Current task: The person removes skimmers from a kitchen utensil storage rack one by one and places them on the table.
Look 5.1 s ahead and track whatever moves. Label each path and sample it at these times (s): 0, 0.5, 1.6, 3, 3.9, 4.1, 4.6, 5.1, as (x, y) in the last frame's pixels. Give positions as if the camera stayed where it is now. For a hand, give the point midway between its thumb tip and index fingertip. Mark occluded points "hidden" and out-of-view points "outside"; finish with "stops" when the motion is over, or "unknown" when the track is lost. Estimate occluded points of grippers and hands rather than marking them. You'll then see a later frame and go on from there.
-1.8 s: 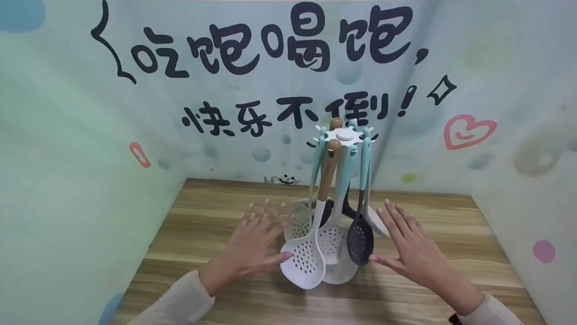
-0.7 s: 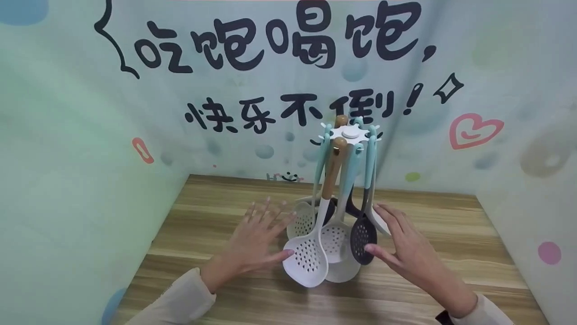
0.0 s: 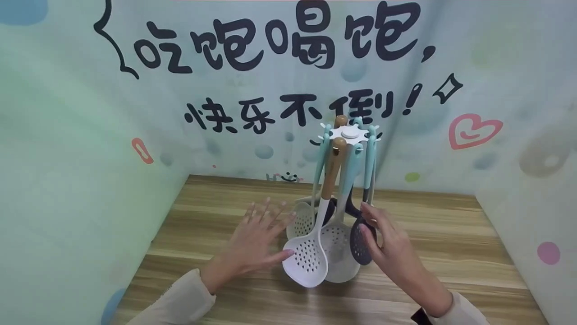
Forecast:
right hand: (360, 209) (356, 196) (347, 184) (346, 184) (344, 187) (345, 187) stops

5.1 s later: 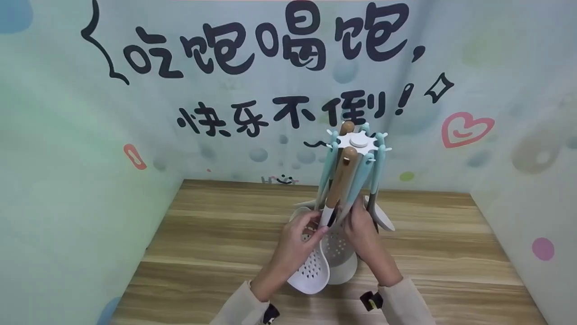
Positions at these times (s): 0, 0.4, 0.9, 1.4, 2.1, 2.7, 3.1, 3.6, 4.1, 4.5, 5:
white skimmer with wooden handle: (321, 232) (321, 232) (322, 233) (323, 233) (316, 234) (301, 236) (293, 240) (285, 247) (281, 252) (282, 258) (291, 267)
left hand: (325, 214) (325, 214) (326, 216) (327, 217) (320, 217) (303, 217) (296, 220) (287, 225) (282, 233) (282, 242) (290, 250)

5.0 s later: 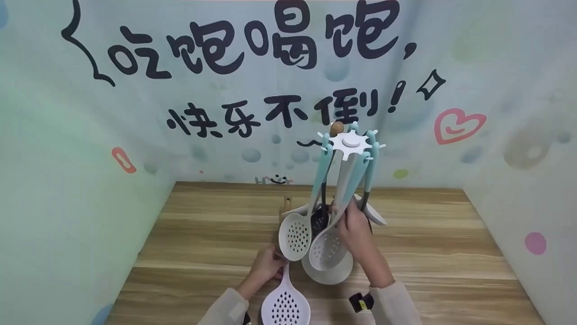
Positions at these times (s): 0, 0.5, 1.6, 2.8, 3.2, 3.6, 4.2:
left hand: (284, 251) (293, 252) (291, 258) (277, 227) (279, 203) (303, 195) (315, 193)

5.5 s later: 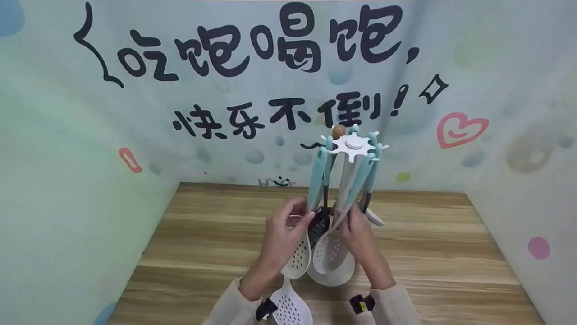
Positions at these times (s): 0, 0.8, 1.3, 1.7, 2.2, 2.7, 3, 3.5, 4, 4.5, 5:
white skimmer with teal handle: (307, 222) (276, 235) (259, 244) (255, 253) (257, 262) (258, 264) (258, 264) (259, 265) (259, 264) (260, 257) (260, 257)
left hand: (311, 201) (279, 210) (263, 220) (258, 232) (259, 242) (258, 241) (260, 244) (261, 248) (259, 239) (266, 225) (283, 212)

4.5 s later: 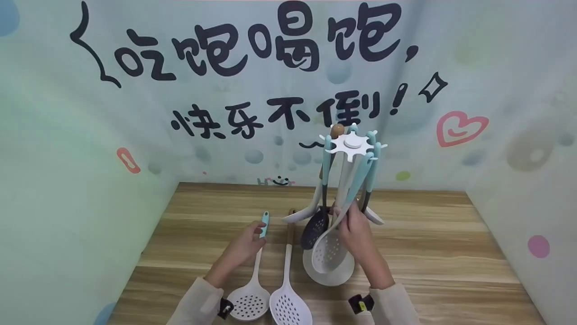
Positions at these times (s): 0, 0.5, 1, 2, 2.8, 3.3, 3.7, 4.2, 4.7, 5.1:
black skimmer with teal handle: (325, 200) (325, 200) (325, 200) (321, 202) (311, 205) (306, 205) (299, 209) (286, 212) (269, 218) (254, 222)
left hand: (265, 225) (281, 212) (310, 206) (324, 202) (314, 204) (310, 205) (303, 206) (289, 209) (272, 212) (258, 216)

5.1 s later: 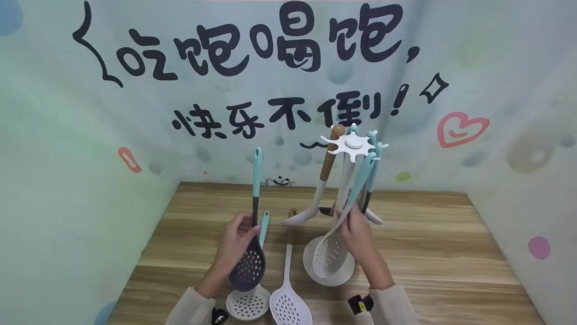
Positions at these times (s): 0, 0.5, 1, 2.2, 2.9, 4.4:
black skimmer with teal handle: (254, 222) (236, 230) (225, 239) (226, 256) (230, 261) (230, 262)
left hand: (258, 216) (239, 222) (227, 231) (225, 250) stops

